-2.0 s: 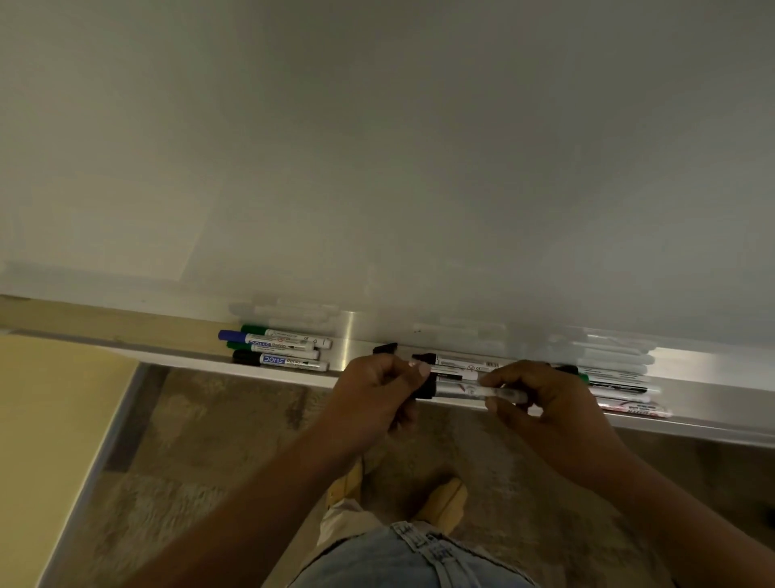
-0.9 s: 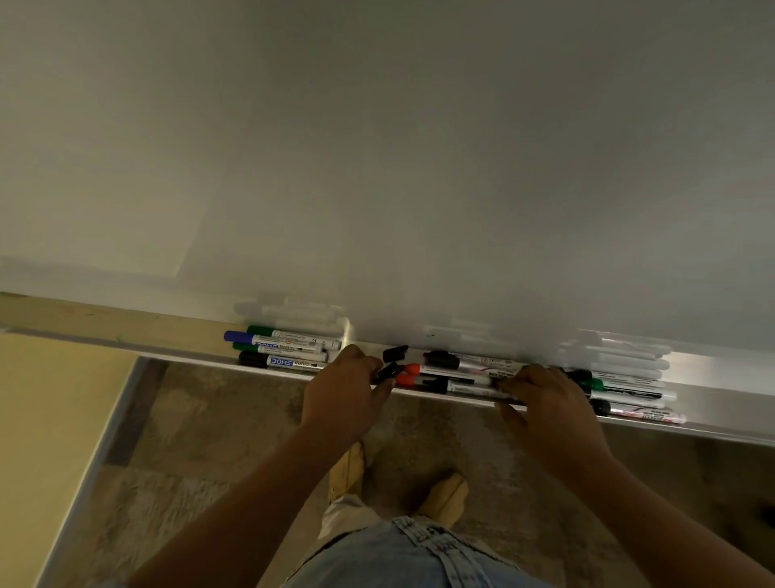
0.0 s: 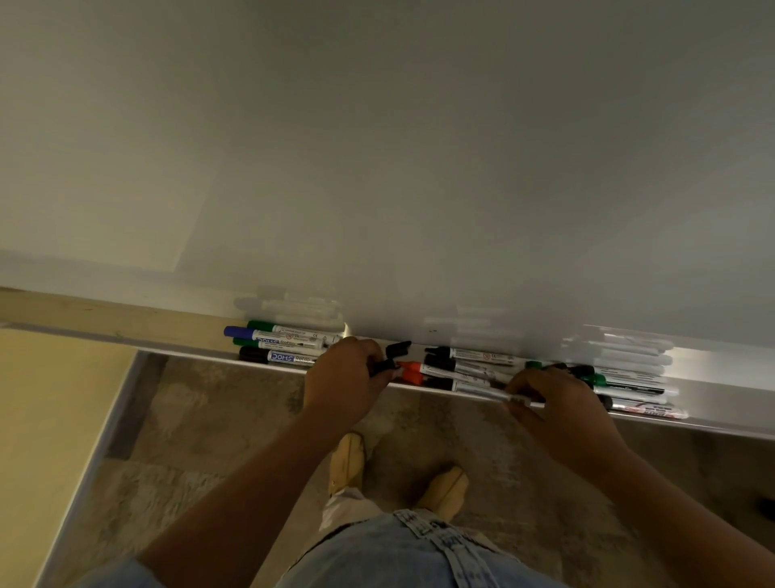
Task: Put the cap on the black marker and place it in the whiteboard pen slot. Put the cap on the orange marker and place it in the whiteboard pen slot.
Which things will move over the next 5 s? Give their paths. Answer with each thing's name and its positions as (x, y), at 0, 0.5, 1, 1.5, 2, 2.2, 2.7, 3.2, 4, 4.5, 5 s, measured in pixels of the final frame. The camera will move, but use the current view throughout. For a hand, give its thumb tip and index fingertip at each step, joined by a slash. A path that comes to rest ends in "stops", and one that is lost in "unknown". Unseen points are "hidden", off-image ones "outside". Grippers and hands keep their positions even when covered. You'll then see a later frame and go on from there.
black marker with white barrel: (477, 372) (478, 367) (479, 370) (480, 375) (490, 431) (482, 459) (471, 399) (496, 367) (486, 362) stops
black marker cap: (383, 366) (394, 357) (403, 351) (408, 357) (441, 428) (419, 451) (427, 384) (469, 356) (461, 358) stops
orange marker cap: (411, 377) (411, 377) (411, 377) (411, 377) (411, 377) (411, 377) (411, 377) (411, 377) (386, 369) (371, 364) (365, 360)
left hand: (395, 364)/(384, 359) (389, 368)/(391, 351) (394, 359)/(400, 335) (398, 361)/(401, 339) (453, 410)/(462, 390) (448, 366)/(484, 365) (441, 297)/(477, 312) (407, 385)/(408, 366) (404, 377)/(409, 360) (382, 374)/(376, 361) (360, 368)/(369, 359)
right hand: (509, 406)/(509, 397) (518, 399)/(519, 382) (536, 402)/(530, 374) (525, 399)/(521, 370) (483, 437)/(461, 407) (471, 462)/(469, 456) (470, 410)/(459, 399) (518, 386)/(519, 373) (487, 393)/(478, 376) (476, 380)/(476, 378) (480, 385)/(481, 381)

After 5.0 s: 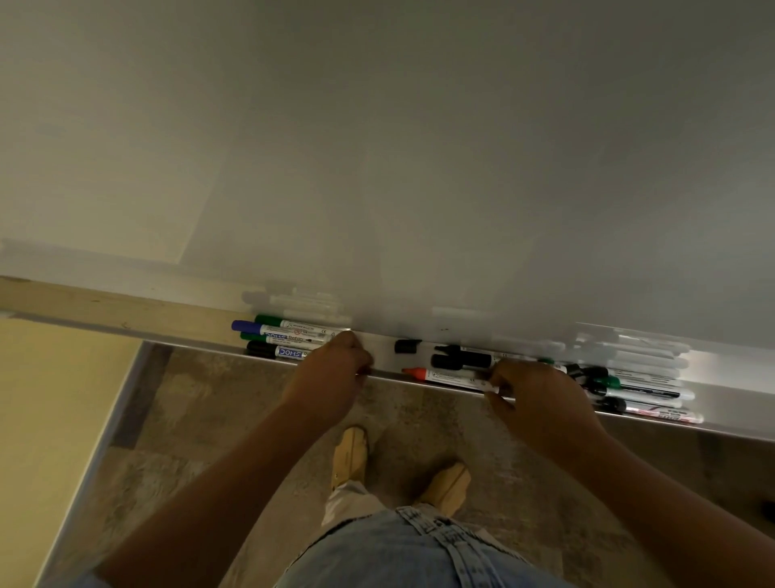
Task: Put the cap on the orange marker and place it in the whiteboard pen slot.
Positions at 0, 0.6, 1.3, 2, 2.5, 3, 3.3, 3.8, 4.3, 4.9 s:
orange marker with white barrel: (452, 379) (460, 379) (492, 364) (487, 380) (489, 391) (507, 426) (492, 425) (490, 380) (444, 365) (419, 360)
orange marker cap: (374, 363) (367, 359) (401, 351) (412, 360) (424, 376) (448, 411) (436, 418) (461, 377) (420, 362) (386, 346)
black marker cap: (407, 346) (407, 346) (407, 346) (407, 346) (407, 346) (407, 346) (407, 346) (407, 346) (410, 349) (407, 366)
left hand: (367, 369)/(375, 360) (379, 370)/(367, 359) (399, 362)/(397, 345) (403, 364)/(410, 346) (422, 382)/(426, 363) (468, 327)/(494, 305) (449, 340)/(488, 354) (400, 360)/(400, 340) (401, 360)/(398, 355) (404, 378)/(400, 364)
right hand: (488, 389)/(490, 384) (504, 395)/(493, 378) (541, 400)/(538, 373) (540, 403)/(529, 378) (515, 414)/(512, 384) (480, 424)/(480, 419) (471, 432)/(467, 422) (518, 394)/(506, 385) (474, 397)/(459, 374) (503, 384)/(499, 370)

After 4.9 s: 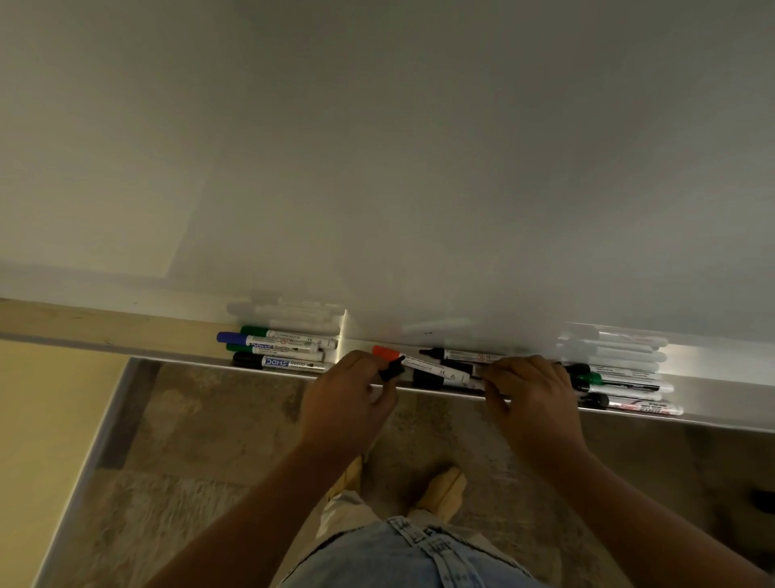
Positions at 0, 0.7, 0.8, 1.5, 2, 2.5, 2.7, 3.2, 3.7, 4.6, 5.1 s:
black marker with white barrel: (460, 375) (460, 375) (460, 375) (465, 375) (427, 366) (393, 373) (393, 373) hidden hidden hidden hidden
black marker cap: (446, 368) (446, 368) (446, 368) (445, 371) (405, 360) (358, 370) (358, 370) hidden hidden hidden hidden
black marker with blue logo: (466, 356) (442, 354) (441, 355) (442, 355) (433, 352) (422, 352) (442, 356) (456, 355) (474, 373) (443, 403) (452, 367)
black marker cap: (391, 370) (389, 372) (390, 373) (408, 378) (390, 378) (364, 386) (372, 382) (385, 378) (377, 353) (368, 395) (404, 355)
left hand: (391, 383)/(386, 369) (391, 382)/(388, 368) (392, 383)/(389, 368) (409, 388)/(407, 375) (391, 393)/(387, 379) (375, 397)/(364, 381) (380, 394)/(373, 378) (388, 391)/(384, 373) (369, 363)/(376, 336) (404, 375)/(438, 370) (376, 341)/(390, 369)
right hand: (489, 385)/(484, 371) (476, 387)/(471, 363) (478, 391)/(471, 363) (477, 394)/(471, 364) (445, 380)/(436, 361) (440, 371)/(429, 354) (479, 391)/(468, 362) (481, 375)/(480, 358) (512, 389)/(491, 355) (464, 408)/(434, 385) (475, 375)/(465, 361)

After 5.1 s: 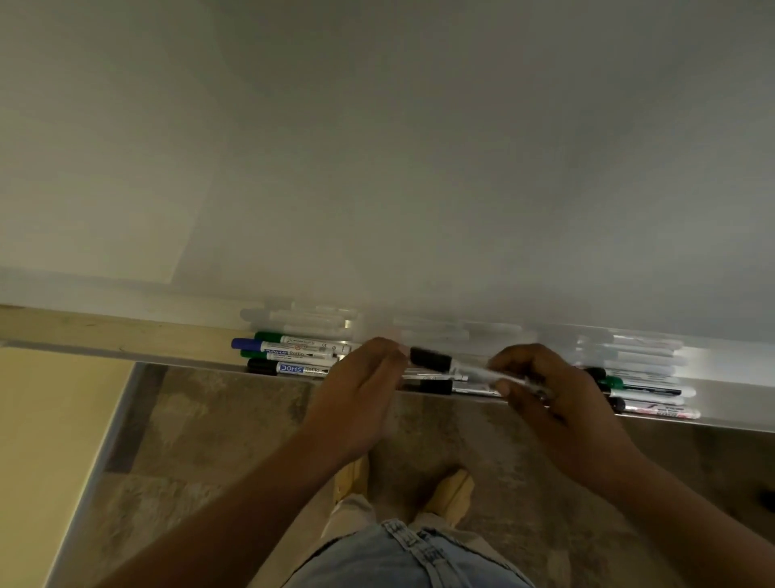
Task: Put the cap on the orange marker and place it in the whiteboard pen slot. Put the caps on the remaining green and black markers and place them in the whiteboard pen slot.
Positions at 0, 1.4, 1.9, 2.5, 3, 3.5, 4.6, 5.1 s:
black marker with white barrel: hidden (450, 382) (440, 377) (431, 376) stops
orange marker with white barrel: (424, 376) (440, 370) (422, 367) stops
black marker with blue logo: (475, 372) (453, 361) stops
green marker with black and white barrel: (648, 388) (648, 388) (648, 388) (648, 388) (653, 382) (696, 385) outside outside
green marker cap: (546, 369) (546, 369) (546, 369) (546, 369) (546, 369) (544, 373) (631, 378) (676, 407)
left hand: (397, 346)/(412, 374) (433, 376)/(415, 349) (409, 371)/(381, 359) (545, 403)/(527, 385) (567, 371)/(541, 370) (548, 376)/(536, 372) (592, 384)/(590, 361) (609, 400)/(601, 390)
right hand: (498, 379)/(489, 366) (494, 397)/(497, 373) (500, 399)/(505, 385) (651, 421)/(642, 401) (645, 393)/(641, 376) (660, 386)/(661, 373) (695, 420)/(689, 388) (687, 427)/(671, 402)

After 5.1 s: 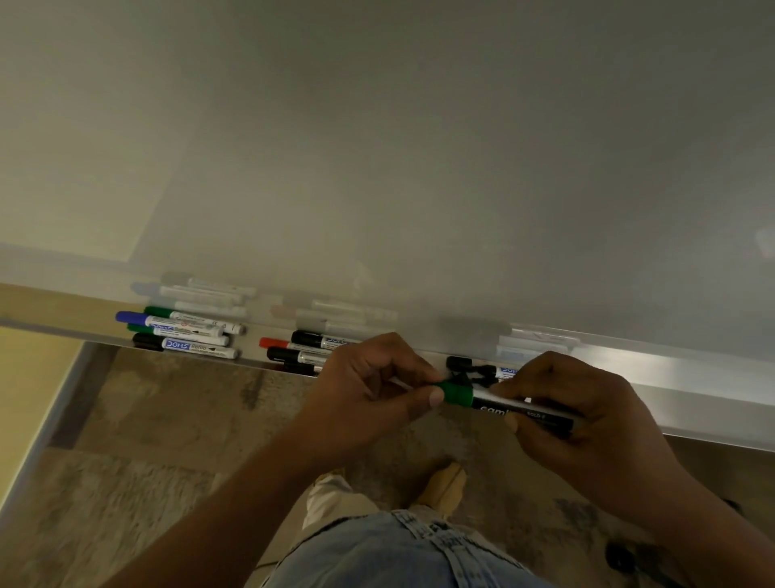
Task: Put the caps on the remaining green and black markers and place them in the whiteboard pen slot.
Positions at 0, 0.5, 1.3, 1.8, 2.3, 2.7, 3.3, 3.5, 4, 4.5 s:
green marker with black and white barrel: (515, 407) (483, 461) (542, 374) (522, 383) stops
green marker cap: (454, 393) (427, 435) (509, 370) (484, 377) stops
black marker with red lettering: (524, 402) (524, 402) (524, 402) (521, 399) (524, 402) (523, 406) (507, 401) (507, 400) (515, 417) (548, 421)
black marker cap: hidden hidden hidden (445, 389) (433, 387) (434, 387) (433, 386) (433, 381) (461, 403) (503, 403)
left hand: (438, 388)/(436, 378) (438, 346)/(488, 366) (454, 381)/(462, 350) (452, 385)/(441, 370) (438, 388)/(434, 373) (425, 391)/(429, 376) (421, 388)/(430, 371) (420, 383)/(429, 368) (442, 408)/(449, 384) (484, 405)/(487, 378)
right hand: (509, 418)/(486, 391) (474, 449)/(447, 418) (557, 414)/(544, 390) (526, 420)/(524, 401) (530, 414)/(526, 396) (519, 410)/(519, 403) (499, 404)/(489, 381) (495, 405)/(488, 384) (498, 422)/(490, 403) (535, 432)/(528, 409)

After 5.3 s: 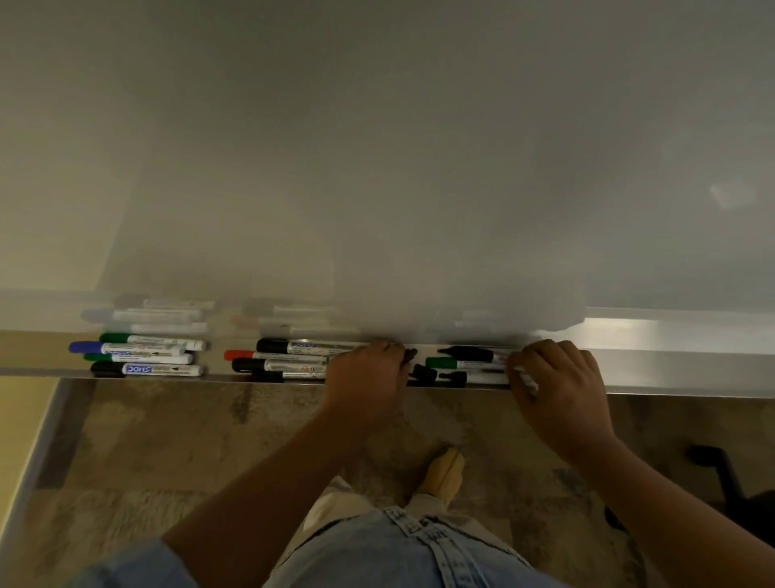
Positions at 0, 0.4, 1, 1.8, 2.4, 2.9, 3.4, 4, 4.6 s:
black marker with plain white barrel: (484, 378) (477, 380) (479, 385) (481, 380) (466, 389) (484, 400) (490, 361) (448, 368) (448, 368)
black marker cap: (408, 355) (399, 359) (391, 366) (407, 362) (404, 376) (442, 394) (459, 352) (411, 361) (411, 361)
black marker cap: (424, 373) (424, 373) (424, 373) (424, 373) hidden hidden (422, 380) (407, 394) (457, 395)
black marker with blue logo: (475, 351) (475, 351) (475, 351) (475, 351) (475, 351) (475, 351) (475, 351) (475, 351) (497, 353)
left hand: (412, 355)/(403, 352) (404, 355)/(396, 357) (389, 365)/(394, 354) (392, 365)/(412, 346) (386, 324)/(437, 312) (435, 372)/(446, 373) (430, 378)/(424, 367) (418, 394)/(413, 385) (458, 416)/(456, 395)
right hand: (513, 367)/(515, 361) (498, 395)/(491, 375) (500, 398)/(493, 376) (487, 381)/(475, 368) (466, 387)/(449, 377) (491, 406)/(481, 395) (503, 379)/(502, 356) (488, 375)/(487, 356) (533, 372)/(525, 368)

